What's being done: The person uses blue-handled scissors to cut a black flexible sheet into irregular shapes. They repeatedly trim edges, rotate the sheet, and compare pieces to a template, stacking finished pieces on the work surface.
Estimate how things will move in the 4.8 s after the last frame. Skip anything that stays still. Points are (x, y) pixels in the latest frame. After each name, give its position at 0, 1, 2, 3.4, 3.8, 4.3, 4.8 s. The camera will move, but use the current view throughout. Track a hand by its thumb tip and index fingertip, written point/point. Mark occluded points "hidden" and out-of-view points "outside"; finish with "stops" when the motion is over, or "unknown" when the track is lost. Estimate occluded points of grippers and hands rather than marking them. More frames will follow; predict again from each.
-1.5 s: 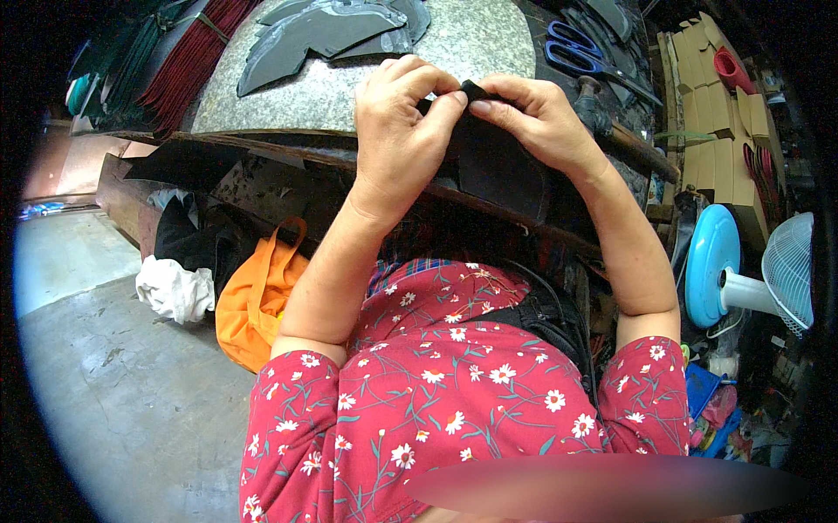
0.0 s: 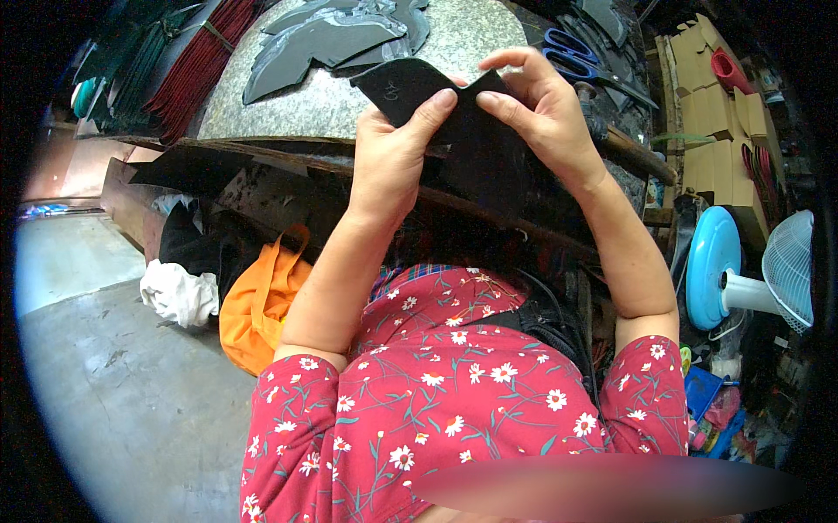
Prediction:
black notched leather piece: (469, 131) (439, 142) (431, 143) (472, 195) (463, 97) (526, 136) (527, 132)
claw hammer with wooden handle: (619, 140) (625, 104) (515, 65) hidden hidden hidden hidden
left hand: (445, 96)/(455, 87) (441, 94)/(431, 59) (441, 86)/(431, 70) (497, 120)/(508, 91) (449, 116)/(453, 102) (472, 117)/(472, 112) (471, 126)/(472, 100)
right hand: (481, 97)/(473, 85) (630, 126)/(627, 106) (515, 71)/(512, 46) (547, 114)/(540, 84) (616, 69)/(574, 70) (532, 114)/(518, 124) (536, 103)/(521, 118)

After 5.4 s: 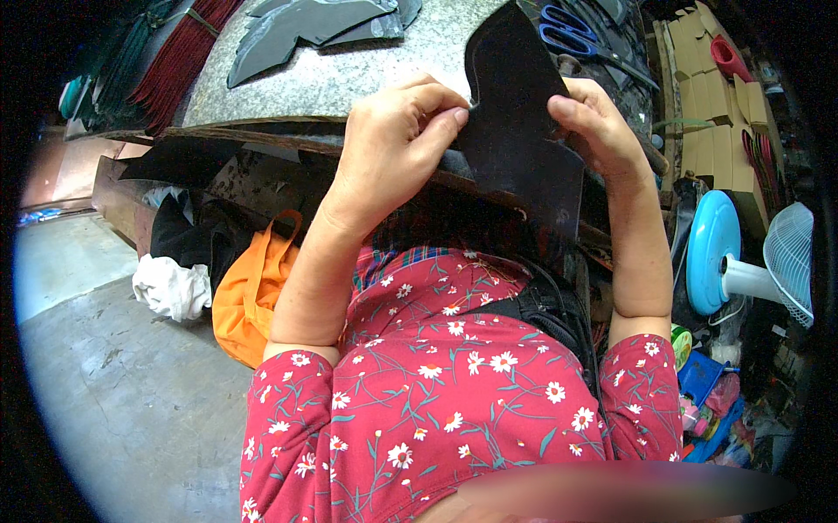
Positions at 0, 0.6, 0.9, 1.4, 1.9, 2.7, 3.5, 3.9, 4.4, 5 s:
black notched leather piece: (517, 124) (496, 144) (490, 147) (475, 123) (480, 128) (519, 148) (486, 97) (501, 106) (510, 113) (473, 123)
blue-handled scissors: (587, 46) (587, 46) (587, 46) (587, 46) (587, 46) (587, 46) (596, 42) (642, 98) (700, 81) (592, 149)
left hand: (456, 114)/(453, 110) (471, 109)/(467, 94) (464, 104)/(461, 94) (457, 92)/(455, 82) (464, 99)/(458, 99) (502, 117)/(521, 84) (373, 45)/(382, 32) (419, 113)/(438, 99) (429, 126)/(447, 110) (437, 112)/(447, 94)
right hand: (530, 105)/(511, 110) (511, 100)/(495, 93) (504, 105)/(487, 98) (509, 102)/(490, 88) (501, 107)/(483, 94) (536, 139)/(531, 104) (619, 92)/(617, 78) (636, 139)/(614, 120) (660, 75)/(659, 62) (509, 109)/(513, 101)

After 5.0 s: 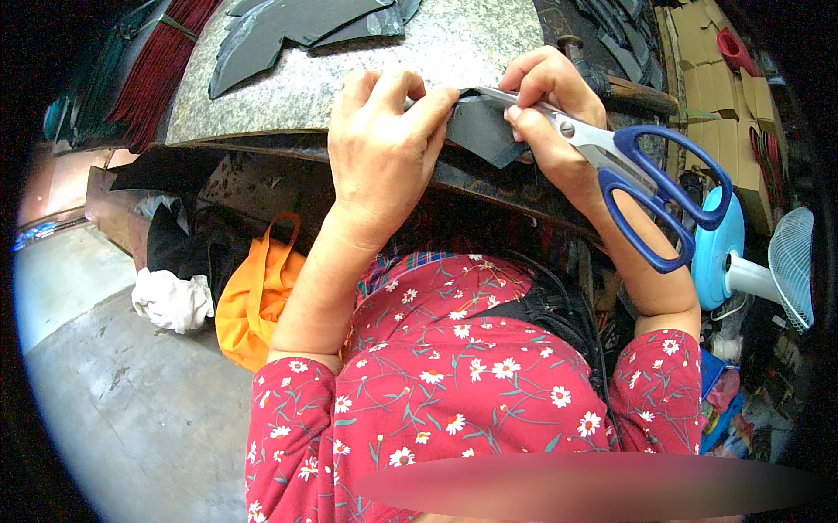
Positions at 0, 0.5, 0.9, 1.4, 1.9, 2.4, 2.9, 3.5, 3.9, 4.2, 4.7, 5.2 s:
black notched leather piece: (479, 127) (474, 130) (476, 132) (476, 131) (476, 133) (469, 134) (465, 134) (455, 128) (455, 129) (505, 128) (524, 115) (502, 152)
blue-handled scissors: (605, 157) (590, 199) (599, 173) (600, 175) (596, 173) (592, 169) (590, 176) (582, 181) (582, 170) (634, 73) (584, 4) (600, 21)
left hand: (440, 115)/(450, 96) (445, 119)/(452, 100) (448, 115)/(451, 84) (447, 122)/(441, 108) (448, 120)/(439, 112) (444, 126)/(435, 114) (440, 126)/(431, 115) (423, 124)/(420, 114) (424, 128)/(421, 123) (420, 120)/(420, 109) (418, 91)/(419, 83) (474, 55)/(475, 35)
right hand: (518, 111)/(523, 104) (508, 125)/(514, 124) (505, 124)/(512, 119) (508, 125)/(519, 117) (503, 122)/(509, 117) (500, 122)/(506, 117) (495, 131)/(498, 125) (489, 134)/(489, 128) (485, 134)/(490, 126) (530, 78)/(516, 56) (606, 28)/(616, 18) (491, 95)/(451, 86)

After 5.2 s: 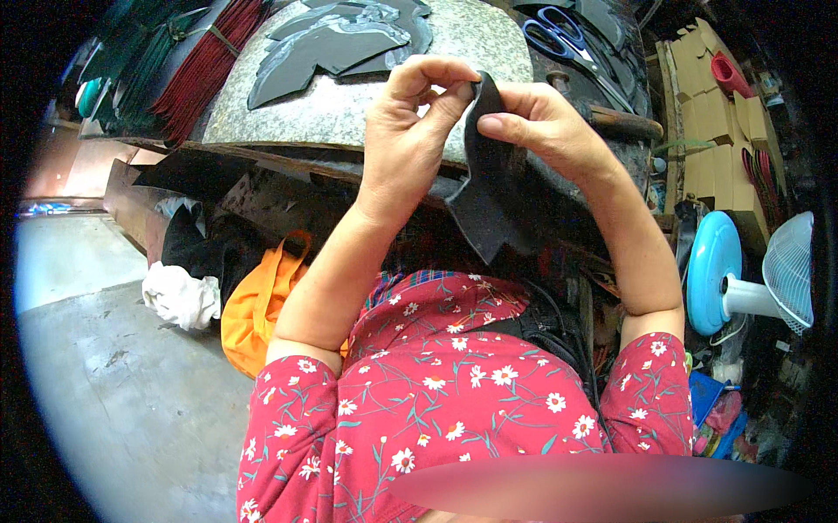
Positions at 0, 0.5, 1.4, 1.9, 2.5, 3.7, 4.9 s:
black notched leather piece: (492, 170) (490, 165) (495, 181) (487, 184) (460, 159) (465, 169) (442, 111)
left hand: (470, 88)/(471, 71) (469, 102)/(467, 89) (481, 97)/(477, 88) (488, 97)/(491, 111) (465, 146)/(459, 120) (461, 125)/(459, 116) (439, 155)/(456, 135)
right hand: (484, 121)/(453, 116) (491, 105)/(473, 100) (482, 126)/(469, 103) (480, 139)/(470, 122) (507, 94)/(496, 88) (506, 95)/(502, 102) (603, 118)/(603, 92)

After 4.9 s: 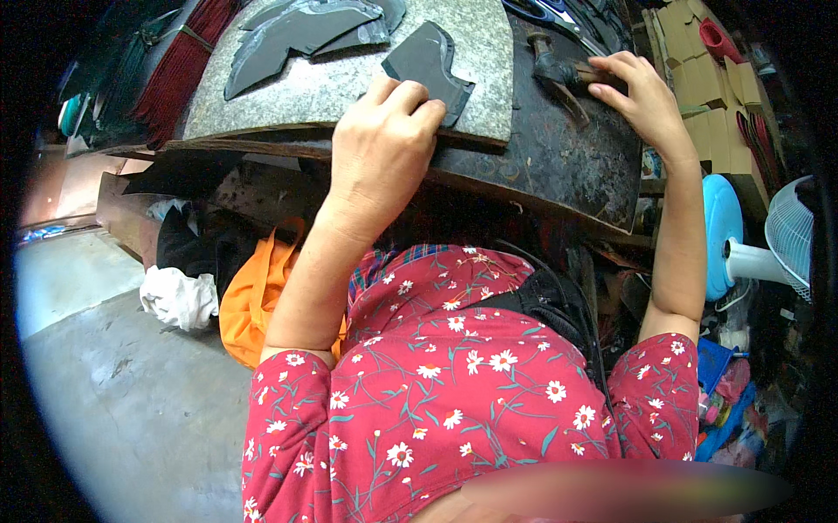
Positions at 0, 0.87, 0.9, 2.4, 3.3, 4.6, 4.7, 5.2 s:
black notched leather piece: (422, 81) (423, 90) (423, 89) (424, 94) (438, 106) (403, 89) (431, 86) (450, 84)
claw hammer with wooden handle: (585, 76) (556, 38) (550, 37) (535, 102) (558, 40) (566, 98) (573, 77) (464, 48)
left hand: (423, 126)/(438, 104) (431, 149)/(434, 136) (431, 151)/(434, 138) (421, 155)/(439, 128) (406, 85)/(394, 61) (369, 69)/(359, 50) (402, 59)/(391, 40) (337, 90)/(324, 68)
right hand: (594, 81)/(593, 55) (556, 63)/(543, 34) (556, 60)/(542, 33) (552, 110)/(541, 86) (575, 62)/(561, 32) (584, 106)/(575, 80) (595, 91)/(583, 66) (484, 54)/(475, 28)

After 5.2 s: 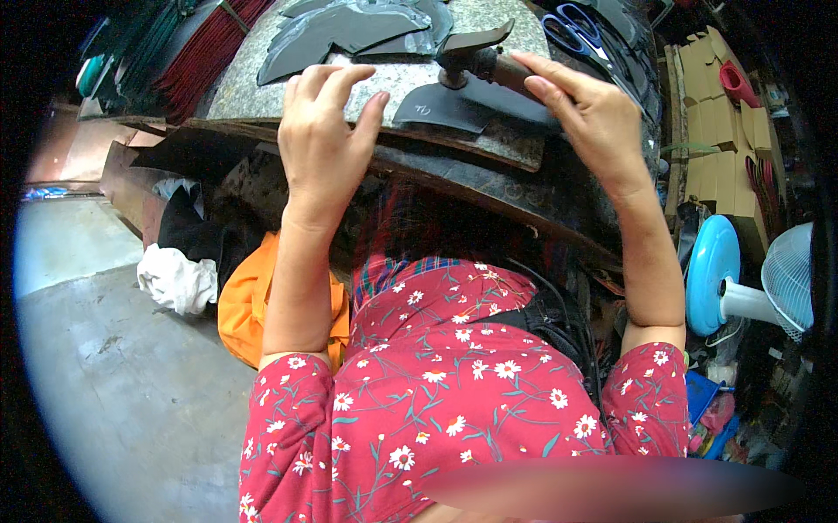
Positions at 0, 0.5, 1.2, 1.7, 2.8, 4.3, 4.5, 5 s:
claw hammer with wooden handle: (505, 72) (480, 72) (532, 41) (585, 70) (572, 70) (584, 77) stops
dark leather piece with glued edges: (337, 30) (337, 30) (337, 30) (337, 30) (337, 30) (440, 37) (454, 61) (458, 79)
left hand: (375, 93)/(366, 69) (331, 92)/(323, 78) (450, 121)/(437, 92) (446, 120)/(433, 78) (314, 29)/outside (426, 92)/(428, 54) (437, 101)/(433, 96) (436, 116)/(430, 114)
right hand: (524, 81)/(517, 54) (494, 93)/(478, 62) (553, 56)/(542, 26) (594, 83)/(600, 61) (585, 82)/(588, 63) (617, 17)/outside (524, 44)/(519, 15) (547, 58)/(544, 42)

